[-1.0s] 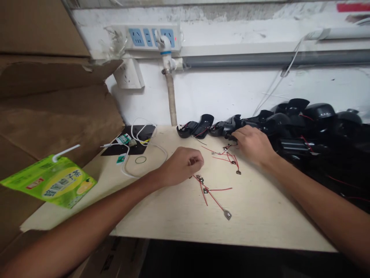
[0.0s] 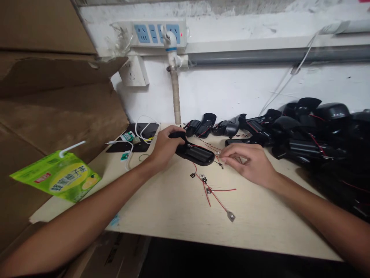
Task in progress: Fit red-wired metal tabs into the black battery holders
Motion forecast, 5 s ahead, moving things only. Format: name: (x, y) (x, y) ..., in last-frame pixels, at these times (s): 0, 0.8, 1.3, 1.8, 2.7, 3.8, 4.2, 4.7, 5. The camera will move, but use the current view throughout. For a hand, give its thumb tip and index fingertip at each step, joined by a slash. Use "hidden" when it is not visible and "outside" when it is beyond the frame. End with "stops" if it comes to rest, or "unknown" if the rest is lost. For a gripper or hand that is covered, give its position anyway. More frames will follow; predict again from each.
black battery holder: (193, 151) (193, 170) (204, 185) (205, 192) (202, 195) (206, 201) (205, 200) (204, 206) (205, 204)
red-wired metal tab: hidden (219, 154) (220, 161) (210, 179) (208, 186) (208, 192) hidden hidden hidden
left hand: (183, 142)/(185, 132) (187, 152)/(198, 145) (194, 161)/(209, 156) (198, 165)/(212, 161) (197, 165)/(213, 161) (199, 169)/(215, 166) stops
right hand: (223, 158)/(223, 163) (229, 162)/(224, 165) (224, 167)/(219, 166) (211, 179)/(210, 182) (210, 183)/(210, 185) (213, 189)/(208, 195) (215, 191)/(210, 200) (218, 195)/(209, 207) (214, 193)/(208, 203)

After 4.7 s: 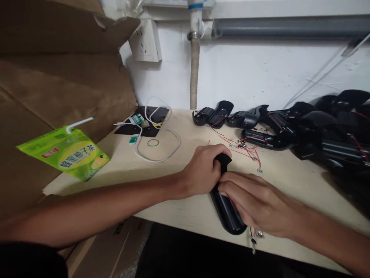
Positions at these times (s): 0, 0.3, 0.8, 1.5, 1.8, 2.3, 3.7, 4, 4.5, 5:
black battery holder: (227, 202) (227, 200) (225, 188) (231, 180) (235, 175) (244, 178) hidden hidden hidden hidden
black battery holder: (265, 139) (265, 139) (265, 139) (265, 139) (265, 139) (265, 139) (260, 131) (219, 170) (194, 137) (207, 155)
left hand: (211, 162)/(231, 160) (210, 161)/(230, 158) (209, 157)/(233, 150) (211, 149)/(237, 143) (214, 146)/(242, 140) (222, 124)/(225, 104) (219, 138)/(221, 137) (230, 136)/(234, 140) (198, 117)/(204, 119) (213, 135)/(212, 135)
right hand: (236, 190)/(223, 200) (230, 187)/(223, 197) (224, 178)/(231, 163) (224, 166)/(228, 155) (220, 173)/(224, 169) (240, 190)/(234, 180) (258, 140)/(252, 125) (239, 167)/(222, 159) (214, 194)/(200, 166) (249, 142)/(244, 142)

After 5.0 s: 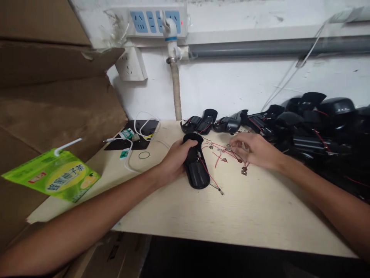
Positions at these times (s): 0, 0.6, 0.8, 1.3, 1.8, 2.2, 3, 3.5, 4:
black battery holder: (195, 163) (211, 176) (213, 177) (216, 181) (217, 190) (217, 191) (217, 197) (219, 188) (219, 187)
red-wired metal tab: (229, 148) (228, 149) (229, 148) (225, 158) (212, 178) (213, 178) hidden hidden hidden
left hand: (199, 144)/(199, 143) (194, 156)/(202, 146) (195, 158)/(205, 149) (199, 162)/(210, 152) (201, 166)/(216, 157) (200, 167)/(216, 156) (211, 167)/(219, 161) (197, 163)/(217, 154) (198, 160)/(221, 151)
right hand: (234, 146)/(230, 146) (232, 150)/(230, 153) (231, 144)/(234, 149) (223, 158)/(225, 157) (214, 174)/(217, 174) (213, 178)/(215, 180) (216, 183)/(221, 196) (208, 177)/(218, 169) (207, 178)/(206, 167)

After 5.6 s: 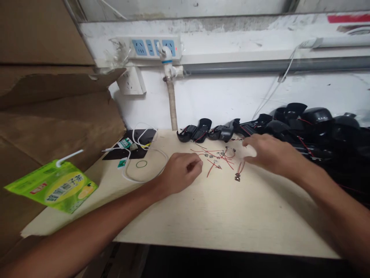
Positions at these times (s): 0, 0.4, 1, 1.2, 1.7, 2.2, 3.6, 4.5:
black battery holder: hidden (285, 145) (197, 175) (202, 177) (204, 179) (200, 181) (206, 180) (214, 186)
red-wired metal tab: hidden hidden hidden hidden (226, 157) (220, 159) (216, 166) (208, 177)
left hand: (199, 163)/(197, 172) (199, 165)/(197, 174) (192, 159)/(198, 147) (188, 162)/(199, 157) (187, 162)/(200, 157) (188, 142)/(193, 144) (195, 162)/(196, 162) (195, 168)/(210, 159)
right hand: (245, 159)/(242, 150) (277, 143)/(281, 143) (206, 190)/(191, 203) (227, 158)/(215, 157) (231, 158)/(232, 163) (221, 161)/(225, 167) (214, 166)/(217, 168) (206, 177)/(208, 179)

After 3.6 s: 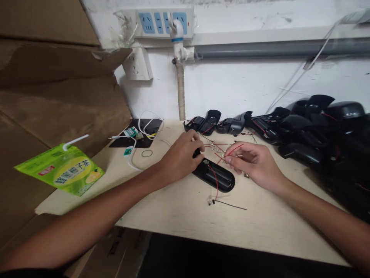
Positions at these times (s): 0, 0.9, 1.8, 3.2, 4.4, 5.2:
black battery holder: (213, 173) (221, 179) (221, 188) (224, 191) (223, 187) (223, 188)
red-wired metal tab: (225, 159) (216, 170) (213, 176) hidden hidden hidden
left hand: (202, 153)/(203, 154) (202, 160)/(218, 152) (198, 163)/(220, 157) (205, 161)/(227, 150) (207, 157)/(225, 154) (206, 157)/(224, 154)
right hand: (224, 159)/(226, 161) (214, 169)/(216, 172) (213, 175)/(215, 179) (211, 181)/(214, 171) stops

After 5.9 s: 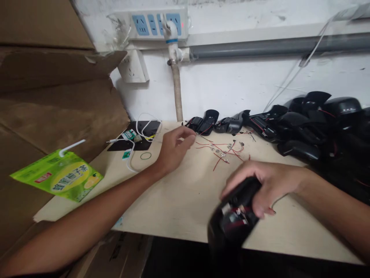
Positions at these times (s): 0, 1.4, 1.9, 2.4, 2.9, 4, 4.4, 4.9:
black battery holder: (264, 127) (264, 126) (217, 152) (199, 174) (202, 179) (209, 194) (217, 195) (217, 197)
red-wired metal tab: hidden hidden hidden (226, 159) (225, 156) (223, 164) (216, 181) (211, 183)
left hand: (195, 137)/(196, 138) (197, 155)/(199, 161) (191, 136)/(196, 131) (194, 151)/(202, 145) (196, 154)/(205, 150) (204, 163)/(216, 160) (201, 168)/(219, 162) (204, 168)/(221, 162)
right hand: (256, 218)/(223, 201) (264, 136)/(270, 142) (240, 151)/(228, 155) (230, 157)/(226, 158) (230, 156)/(222, 156) (221, 163)/(225, 163) (213, 179)/(217, 181) (210, 180)/(216, 184)

